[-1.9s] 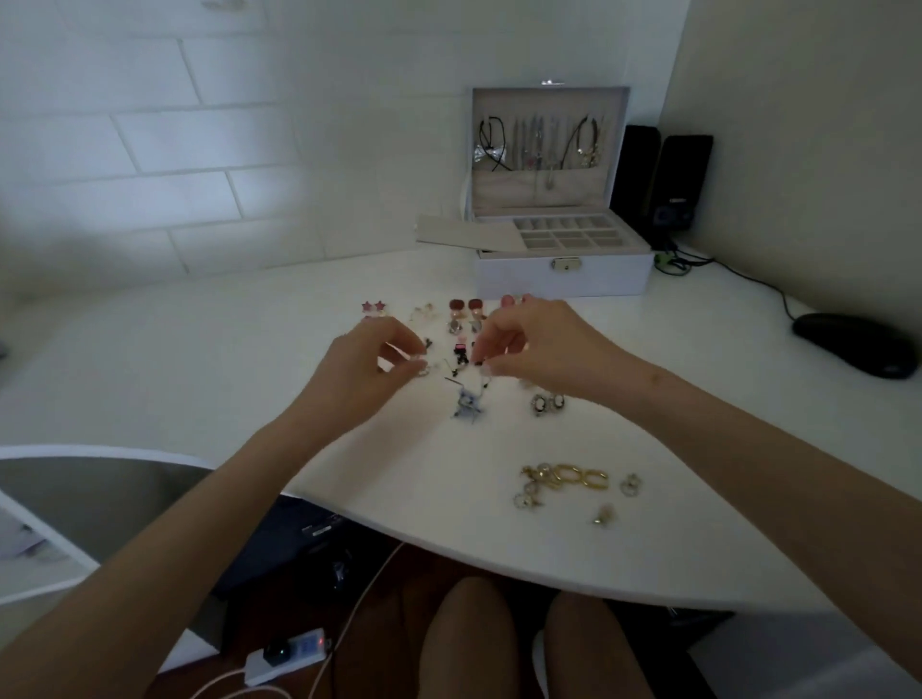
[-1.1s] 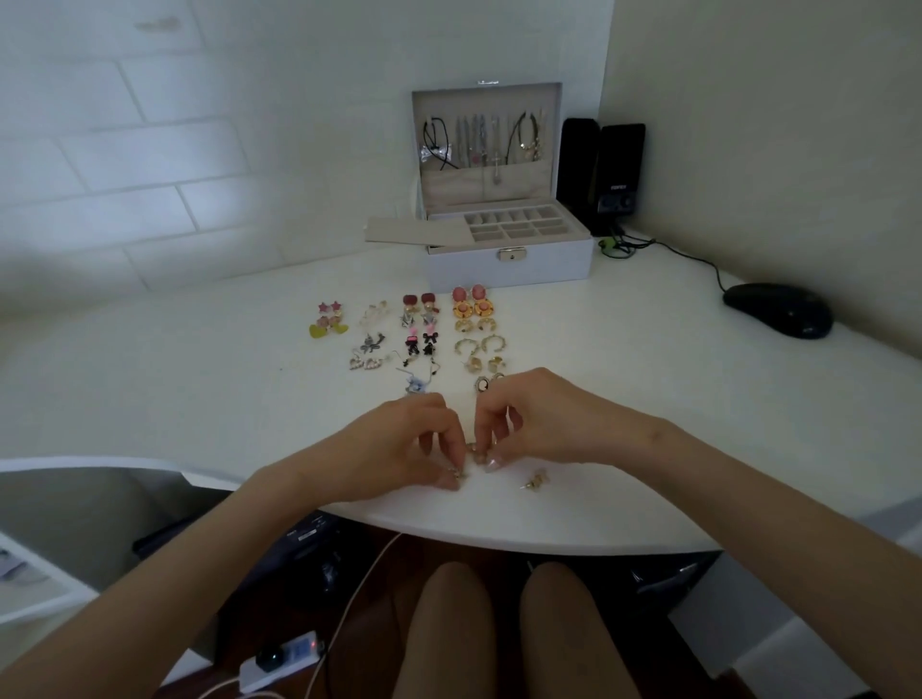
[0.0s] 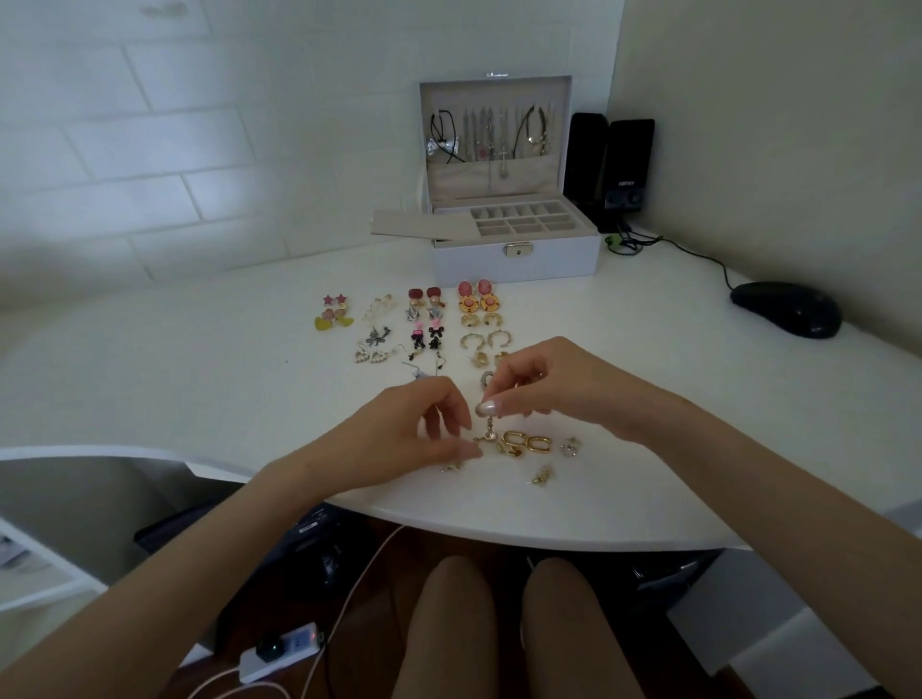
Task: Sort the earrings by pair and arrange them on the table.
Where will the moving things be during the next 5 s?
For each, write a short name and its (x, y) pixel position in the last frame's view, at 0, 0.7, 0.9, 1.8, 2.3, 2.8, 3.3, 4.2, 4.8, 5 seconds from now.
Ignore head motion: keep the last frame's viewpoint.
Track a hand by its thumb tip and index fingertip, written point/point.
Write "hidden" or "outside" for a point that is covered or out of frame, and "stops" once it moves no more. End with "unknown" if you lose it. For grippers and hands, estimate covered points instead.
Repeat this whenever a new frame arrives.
small gold pearl earring: (486, 411) (497, 401) (498, 397) (488, 388) (450, 370) (424, 359) (310, 342) stops
small gold pearl earring: (487, 437) (487, 437) (487, 437) (487, 437) (478, 443) (454, 404) (345, 321) (333, 335) stops
gold crystal drop earring: (543, 476) (543, 476) (543, 476) (538, 446) (517, 469) stops
left hand: (481, 450)/(472, 427) (517, 413)/(504, 386) (507, 404)/(502, 390) (470, 387)/(487, 389) (448, 369)/(458, 361) (414, 348)/(425, 355) (312, 327)/(313, 331) (315, 332)/(316, 329) (344, 362)/(341, 359) (420, 444)/(407, 429)
right hand: (478, 412)/(486, 412) (506, 403)/(498, 400) (511, 402)/(504, 394) (528, 444)/(536, 436) (468, 449)/(456, 439) (456, 405)/(459, 399) (354, 321)/(352, 316) (336, 329)/(325, 323) (356, 354)/(354, 347) (421, 423)/(405, 421)

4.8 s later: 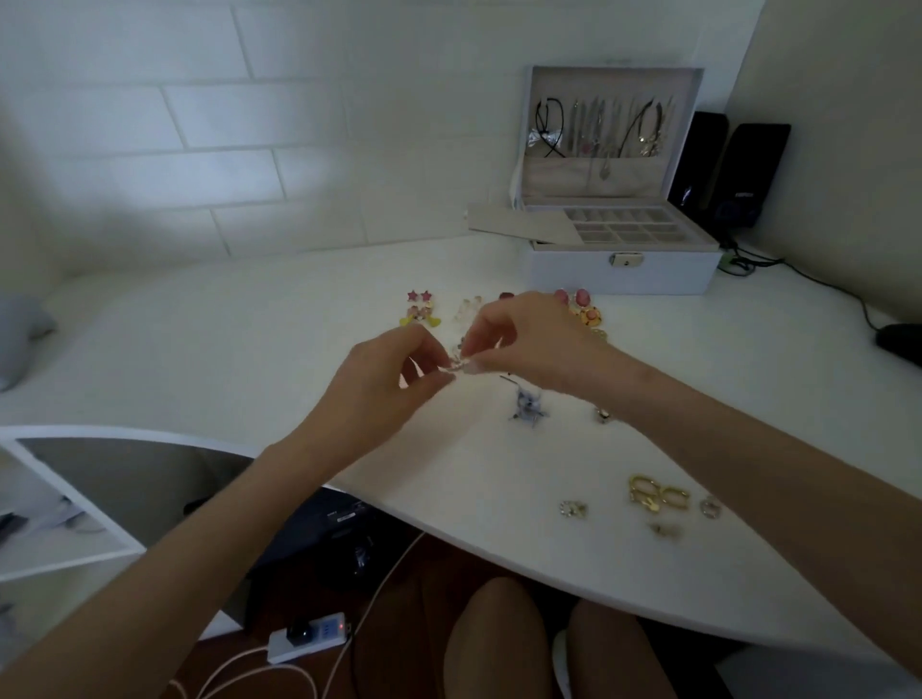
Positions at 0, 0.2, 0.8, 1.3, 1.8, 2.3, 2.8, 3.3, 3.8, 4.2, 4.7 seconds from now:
round rhinestone earring: (573, 509) (573, 509) hidden hidden hidden (622, 463) (598, 441) (491, 399) (482, 398) (477, 397) (422, 383)
round rhinestone earring: (710, 507) (710, 507) (710, 507) (710, 507) (712, 508) (703, 453) (654, 438) (533, 381) (488, 386) (485, 391) (448, 373)
left hand: (451, 373)/(448, 370) (544, 482)/(529, 463) (596, 515)/(585, 501) (623, 486)/(624, 474) (658, 499)/(654, 490) (628, 449)/(636, 448) (588, 418)/(608, 423) (492, 394)/(498, 390) (483, 408)/(484, 405) (490, 398)/(480, 411) (425, 368)/(430, 370)
right hand: (463, 366)/(462, 357) (539, 454)/(528, 454) (649, 552)/(643, 532) (662, 495)/(648, 484) (705, 521)/(706, 502) (700, 460)/(688, 449) (651, 434)/(643, 428) (529, 382)/(536, 381) (488, 382)/(472, 374) (485, 398)/(476, 382) (450, 385)/(443, 357)

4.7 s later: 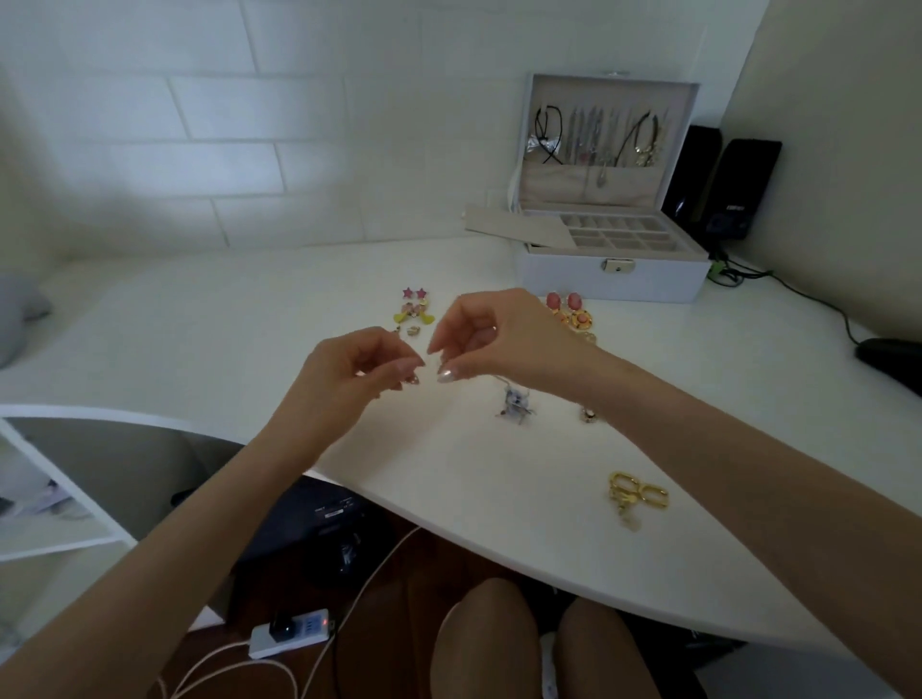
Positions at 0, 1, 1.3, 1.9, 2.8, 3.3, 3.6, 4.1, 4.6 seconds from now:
round rhinestone earring: (413, 376) (394, 345) stops
round rhinestone earring: (439, 368) (405, 347) stops
gold crystal drop earring: (628, 517) (628, 517) (628, 517) (628, 517) (591, 481) (570, 463) (581, 442) (570, 459) (559, 477)
gold crystal drop earring: (622, 497) (622, 497) (622, 497) (622, 497) (635, 498) (641, 499) (643, 505) (645, 515) (645, 489)
left hand: (417, 363)/(422, 364) (397, 338)/(389, 332) (378, 327)/(382, 325) (566, 458)/(558, 451) (584, 475)/(585, 468) (565, 444)/(578, 440) (558, 446)/(572, 448) (582, 438)/(576, 426) (553, 472)/(577, 463)
right hand: (441, 379)/(435, 351) (420, 333)/(389, 306) (428, 329)/(391, 305) (587, 449)/(575, 447) (616, 535)/(629, 509) (632, 515)/(616, 493) (626, 518)/(631, 505) (638, 515)/(640, 504) (636, 476)/(630, 467)

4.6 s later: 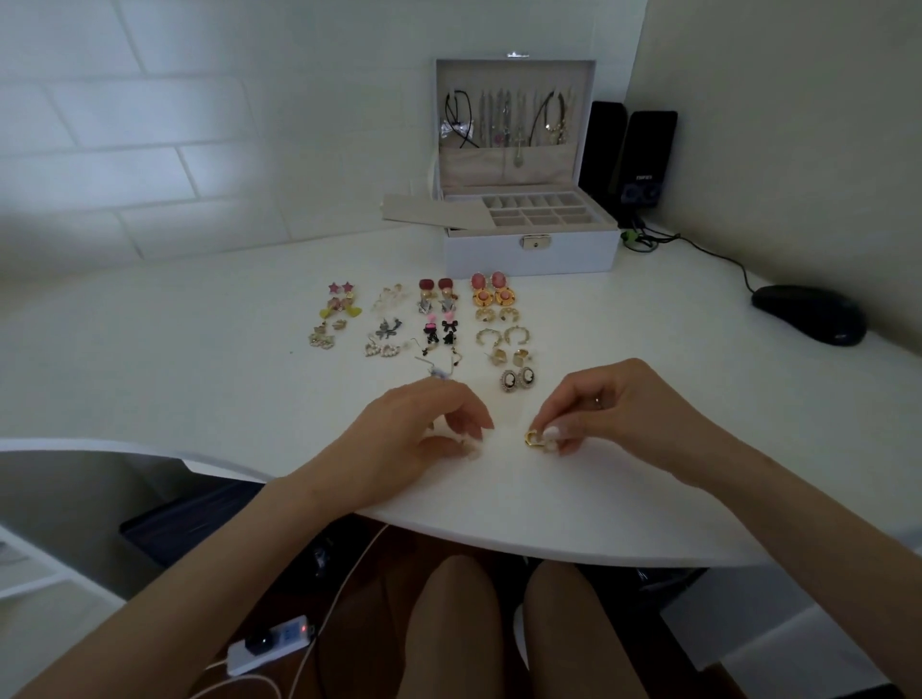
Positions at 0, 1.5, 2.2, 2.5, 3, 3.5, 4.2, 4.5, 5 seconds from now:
gold oblong hoop earring: (534, 438) (534, 438) (534, 438) (534, 438) (532, 440) (530, 442) (308, 384) (293, 382) (295, 380)
gold oblong hoop earring: (566, 446) (566, 446) (566, 446) (566, 446) (566, 438) (548, 437) (353, 379) (322, 377) (308, 380)
gold crystal drop earring: (473, 444) (301, 382) (313, 350) stops
gold crystal drop earring: (547, 444) (318, 376) (334, 354) stops
left hand: (472, 441)/(490, 430) (296, 380)/(292, 379) (312, 339)/(310, 338) (333, 333)/(335, 329) (553, 428)/(537, 407) (538, 440)/(527, 431) (317, 373)/(310, 370) (297, 374)/(293, 370) (292, 382)/(289, 372)
right hand: (544, 434)/(537, 426) (319, 374)/(310, 371) (341, 342)/(336, 339) (367, 332)/(363, 332) (543, 433)/(532, 419) (545, 442)/(550, 430) (358, 380)/(343, 359) (322, 383)/(312, 349) (312, 381)/(316, 356)

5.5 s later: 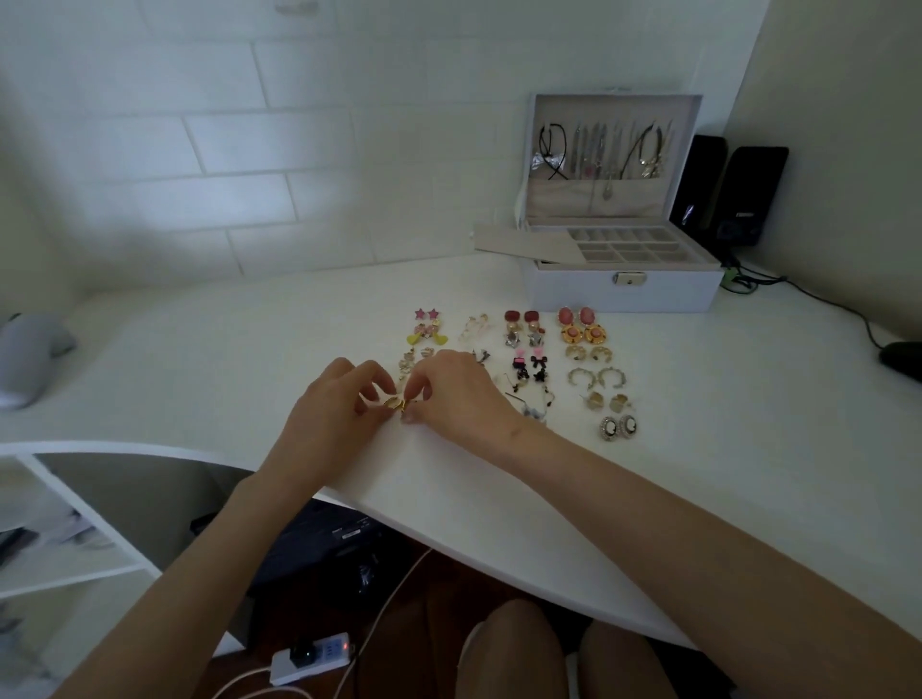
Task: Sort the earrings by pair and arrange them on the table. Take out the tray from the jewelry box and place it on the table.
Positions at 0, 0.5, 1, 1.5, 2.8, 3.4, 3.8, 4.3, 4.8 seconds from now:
white compartment tray with flap: (612, 246) (612, 246) (612, 246) (612, 246) (613, 227) (613, 229) (710, 272) (860, 488) (862, 539)
left hand: (386, 404)/(389, 394) (386, 403)/(383, 396) (576, 343)/(569, 334) (587, 268)/(554, 244) (582, 223)/(549, 182) (588, 223)/(577, 243) (671, 282)/(672, 295) (789, 549)/(744, 507) (756, 610)/(726, 583)
right hand: (400, 410)/(404, 394) (401, 402)/(405, 381) (626, 344)/(623, 340) (672, 283)/(671, 270) (661, 258)/(642, 256) (660, 232)/(655, 226) (818, 267)/(797, 263) outside outside

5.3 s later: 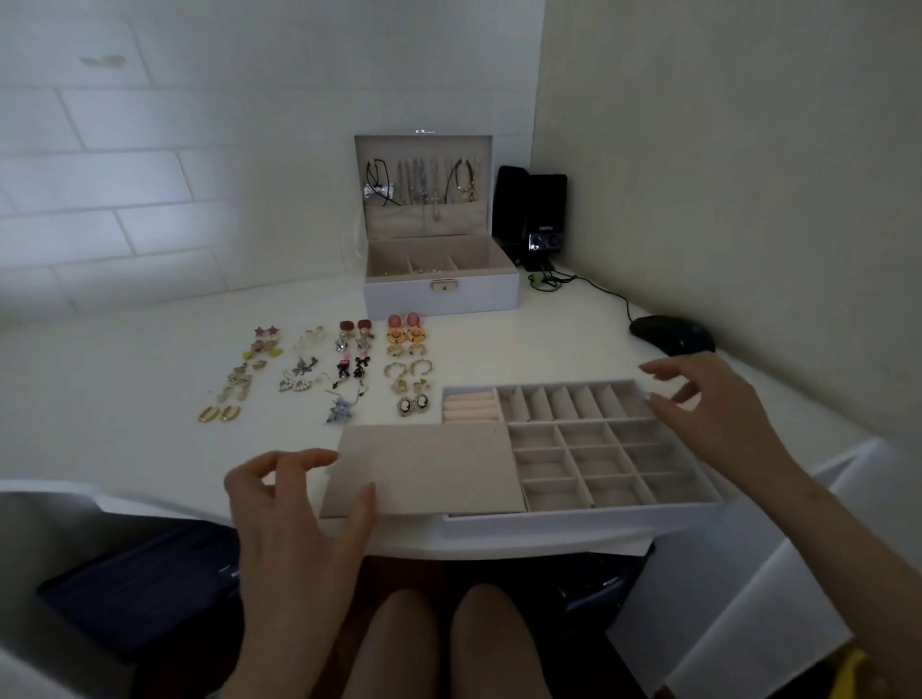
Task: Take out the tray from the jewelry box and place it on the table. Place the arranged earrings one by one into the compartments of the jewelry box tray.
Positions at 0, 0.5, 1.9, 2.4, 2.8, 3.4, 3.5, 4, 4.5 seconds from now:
pink oval earring: (395, 321) (395, 321) (395, 321) (395, 321) (394, 323) (420, 306) (446, 312) (514, 388) (509, 396)
pink oval earring: (413, 320) (413, 320) (413, 320) (413, 320) (414, 320) (451, 307) (473, 317) (534, 393) (524, 402)
left hand: (368, 488)/(334, 450) (381, 458)/(374, 454) (416, 402)/(405, 391) (409, 374)/(393, 370) (398, 319)/(370, 317) (425, 298)/(414, 301) (455, 309)/(441, 306) (520, 387)/(524, 378) (517, 392)/(523, 380)
right hand: (646, 399)/(639, 368) (518, 404)/(505, 404) (411, 387)/(409, 385) (408, 365)/(411, 360) (420, 313)/(431, 300) (449, 311)/(449, 301) (469, 320)/(468, 306) (530, 399)/(536, 390) (518, 400)/(526, 384)

